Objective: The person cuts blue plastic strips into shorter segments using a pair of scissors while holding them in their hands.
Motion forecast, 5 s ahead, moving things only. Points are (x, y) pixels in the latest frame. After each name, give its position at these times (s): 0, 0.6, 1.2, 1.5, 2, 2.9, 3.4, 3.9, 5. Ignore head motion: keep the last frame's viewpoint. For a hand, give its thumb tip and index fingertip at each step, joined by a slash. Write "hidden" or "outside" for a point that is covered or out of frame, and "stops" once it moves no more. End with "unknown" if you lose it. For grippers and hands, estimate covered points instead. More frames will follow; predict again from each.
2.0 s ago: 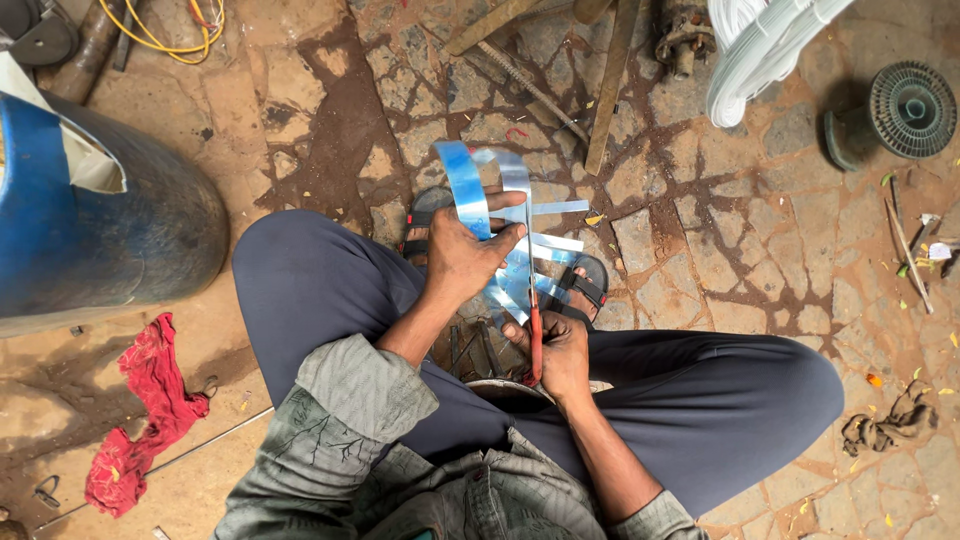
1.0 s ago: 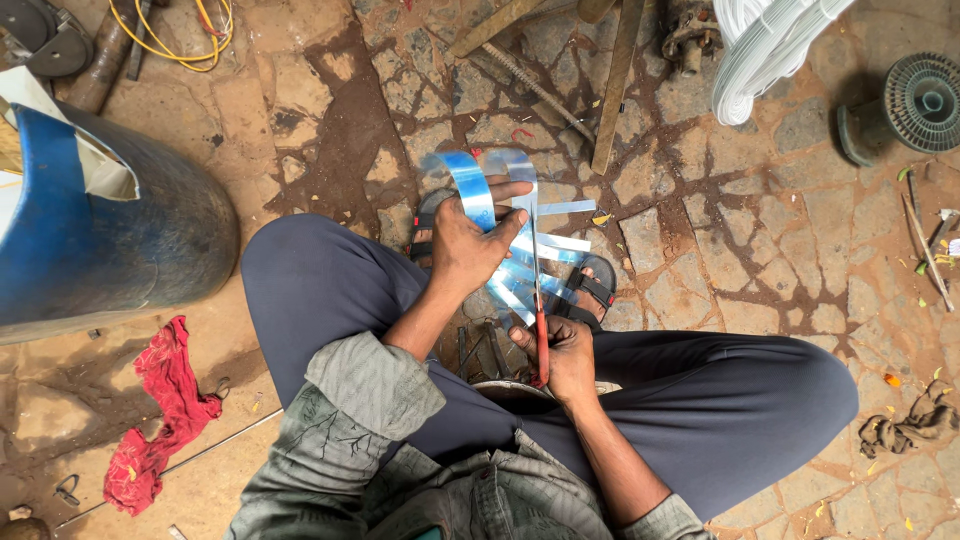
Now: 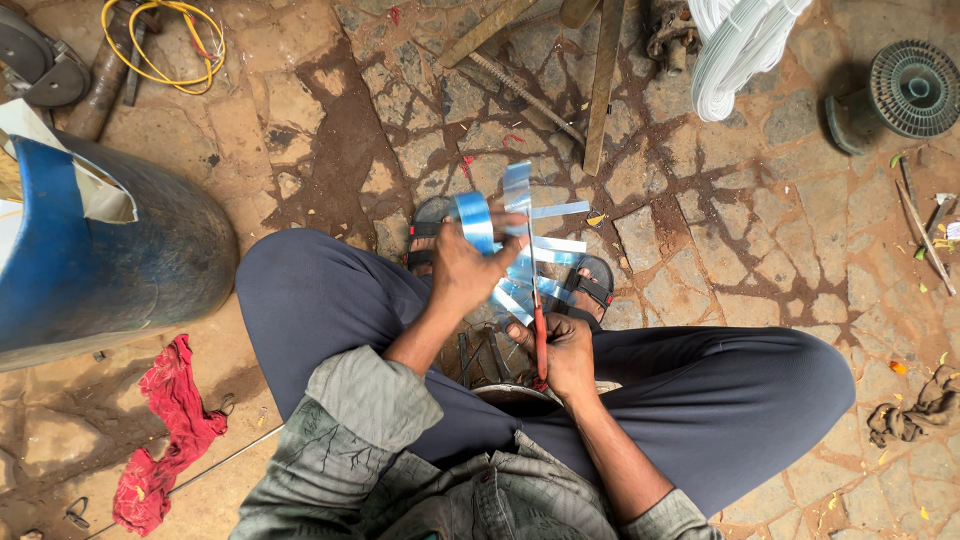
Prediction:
red-handled scissors: (537, 305) (540, 305) (536, 309) (540, 306) (538, 310) (542, 308) (571, 302) (535, 238) (494, 222)
bunch of blue plastic strips: (475, 220) (476, 218) (471, 211) (478, 209) (472, 203) (480, 209) (482, 217) (357, 183) (387, 178)
translucent blue plastic strip: (518, 225) (523, 231) (517, 231) (522, 232) (518, 247) hidden hidden hidden hidden
left hand: (523, 241)/(521, 219) (525, 246)/(524, 218) (519, 236)/(518, 206) (524, 236)/(524, 209) (522, 233)/(522, 202) (528, 246)/(529, 218) (532, 251)/(532, 221) (377, 171)/(416, 157) (368, 161)/(418, 152)
right hand: (512, 328)/(537, 350) (512, 329)/(532, 349) (510, 333)/(530, 352) (512, 329)/(533, 349) (509, 332)/(537, 354) (514, 330)/(533, 350) (534, 301)/(547, 309) (528, 250)/(526, 246) (493, 234)/(499, 231)

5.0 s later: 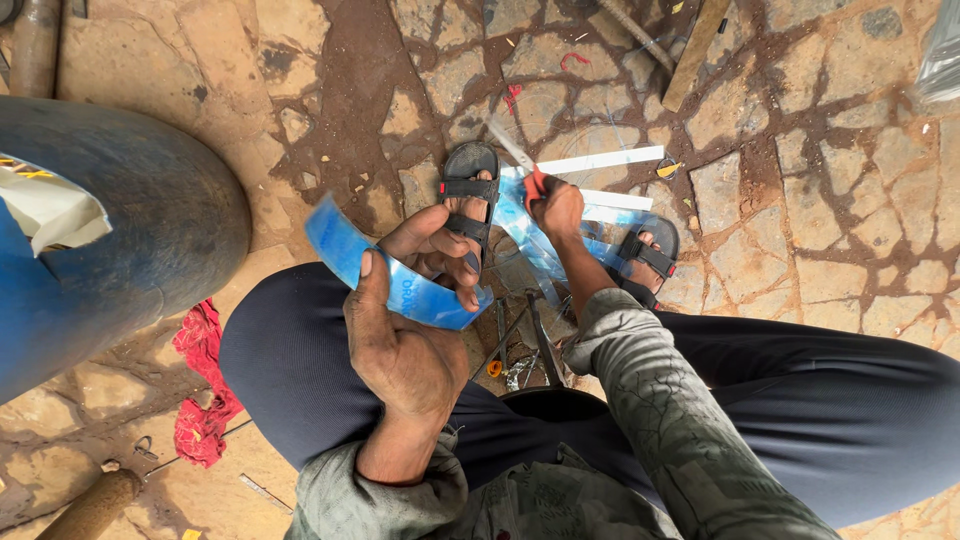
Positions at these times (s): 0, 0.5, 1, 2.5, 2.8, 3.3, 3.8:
red-handled scissors: (531, 174) (550, 150) (649, 243) (586, 365) (588, 362) (596, 359) (598, 356)
bunch of blue plastic strips: (390, 280) (345, 273) (462, 274) (487, 277) (496, 281) (514, 292) (512, 279)
translucent blue plastic strip: hidden (352, 185) (595, 231) (545, 268) (554, 274) (566, 274) (576, 278)
left hand: (360, 261)/(435, 223) (423, 251)/(449, 242) (553, 299)/(545, 276) (560, 322)/(561, 289) (565, 327)/(565, 295) (581, 346)/(583, 290) (581, 329)/(583, 294)
right hand: (529, 191)/(537, 185) (536, 171)/(546, 170) (578, 284)/(589, 270) (554, 401)/(572, 404) (556, 398)/(577, 403) (560, 390)/(588, 403) (562, 389)/(585, 401)

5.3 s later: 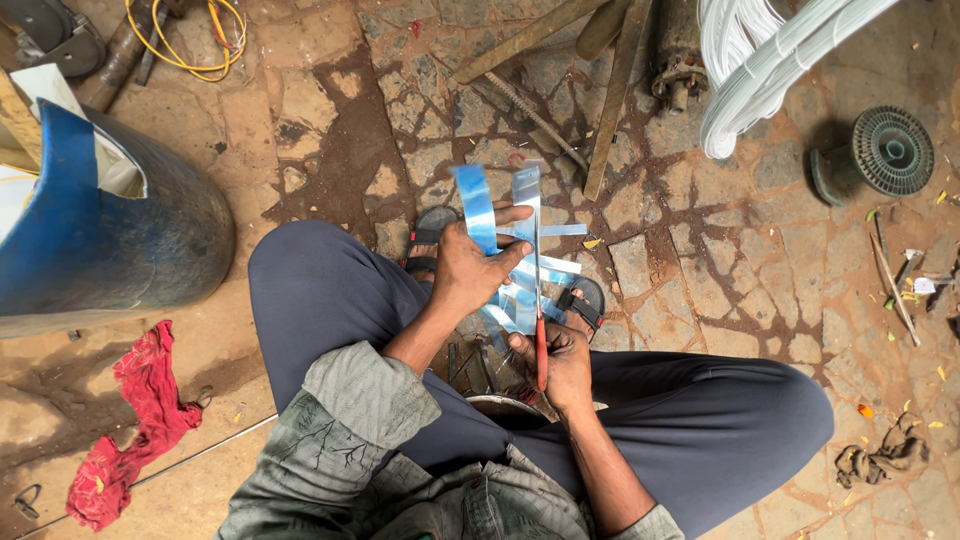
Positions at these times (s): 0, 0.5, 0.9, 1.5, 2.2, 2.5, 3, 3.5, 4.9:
translucent blue plastic strip: (526, 207) (525, 218) (528, 226) (526, 240) (523, 248) (524, 258) (528, 279) (526, 297) (525, 313)

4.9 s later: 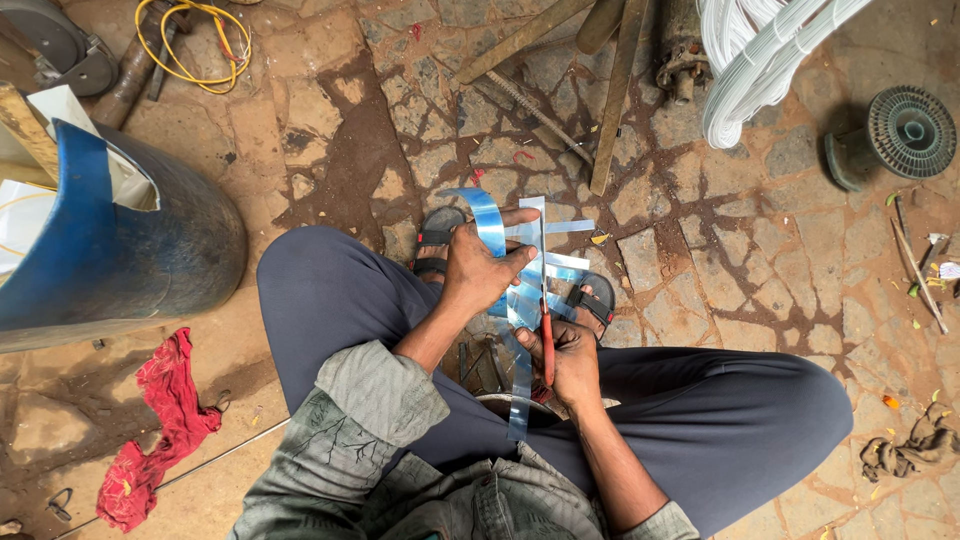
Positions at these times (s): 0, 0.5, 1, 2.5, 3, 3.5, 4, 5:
red-handled scissors: (546, 310) (551, 307) (554, 305) (524, 261) (510, 256) (498, 254) (484, 260) (510, 265)
bunch of blue plastic strips: (487, 219) (497, 230) (499, 239) (370, 189) (375, 196) (380, 191) (370, 183) (383, 181)
left hand: (533, 254)/(536, 219) (541, 268)/(542, 232) (542, 278)/(547, 244) (333, 161)/(398, 172) (342, 174)/(402, 183) (350, 171)/(410, 181) (351, 167)/(408, 177) (357, 163)/(419, 178)
right hand: (519, 332)/(540, 356) (528, 327)/(541, 350) (529, 325)/(543, 348) (521, 263)/(533, 269) (508, 271)/(510, 270) (500, 269)/(497, 263) (475, 273)/(480, 272) (502, 272)/(501, 270)

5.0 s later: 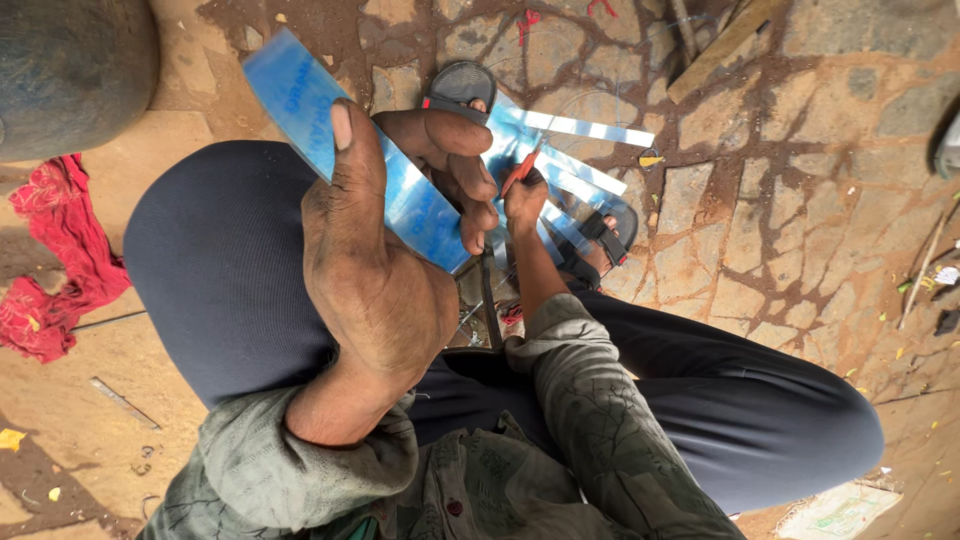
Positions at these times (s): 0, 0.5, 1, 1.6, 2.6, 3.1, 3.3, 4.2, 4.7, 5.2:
red-handled scissors: (526, 162) (509, 127) (501, 124) (535, 205) (495, 129) (523, 164) (519, 183) (528, 68) (508, 90) (549, 141)
bunch of blue plastic strips: (387, 174) (378, 168) (391, 162) (385, 204) (300, 155) (294, 175) (302, 189) (355, 155) (428, 173) (468, 182)
translucent blue plastic strip: hidden hidden hidden hidden hidden hidden hidden outside (272, 45) (367, 122)
left hand: (328, 127)/(470, 168) (315, 118)/(463, 162) (333, 116)/(473, 153) (302, 121)/(464, 163) (224, 129)/(388, 177) (218, 132)/(383, 176) (220, 138)/(389, 184) (287, 109)/(434, 168) (364, 110)/(507, 161) (448, 118)/(547, 102)
right hand: (513, 168)/(513, 163) (504, 136)/(511, 156) (498, 148)/(500, 151) (512, 213)/(515, 212) (478, 142)/(482, 139) (501, 169)/(502, 168) (518, 178)/(520, 175) (526, 86)/(534, 80) (507, 112)/(512, 111) (539, 162)/(541, 153)

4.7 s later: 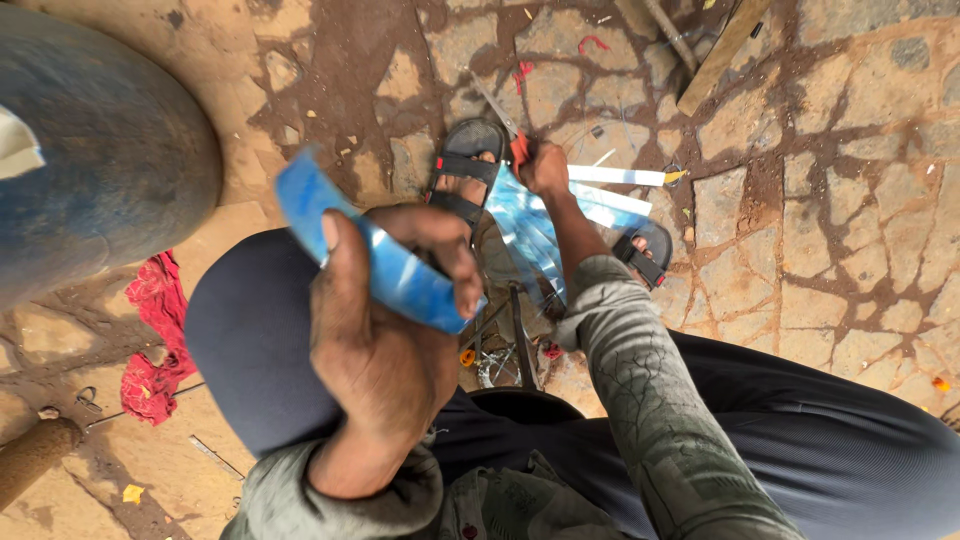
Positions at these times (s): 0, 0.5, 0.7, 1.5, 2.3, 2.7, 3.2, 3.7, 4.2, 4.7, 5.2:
red-handled scissors: (514, 138) (560, 176) (545, 172) (550, 118) (695, 304) (804, 280) (594, 319) (590, 328) (597, 326) (602, 317) (604, 331)
bunch of blue plastic strips: (375, 261) (404, 263) (363, 225) (405, 200) (548, 198) (609, 231) (478, 165) (494, 186) (499, 173) (527, 223) (513, 209)
translucent blue plastic strip: (243, 201) (316, 237) (237, 205) (253, 175) (636, 251) (654, 303) (566, 171) (570, 198) (569, 174) (588, 198) (594, 220)
left hand: (318, 225)/(439, 238) (364, 227)/(459, 188) (342, 237)/(435, 211) (435, 225)/(466, 187) (626, 284)/(615, 264) (640, 326)/(638, 282) (579, 244)/(575, 206) (579, 258)/(580, 206) (576, 256)/(577, 206) (590, 286)/(599, 240) (603, 258)/(604, 228)
right hand: (516, 157)/(522, 155) (553, 197)/(555, 188) (532, 198)/(549, 194) (548, 148)/(546, 140) (626, 328)/(637, 309) (703, 279)/(723, 270) (565, 373)/(563, 357) (547, 364)/(574, 372) (553, 359)/(577, 375) (559, 349)/(583, 367) (562, 362)/(588, 387)

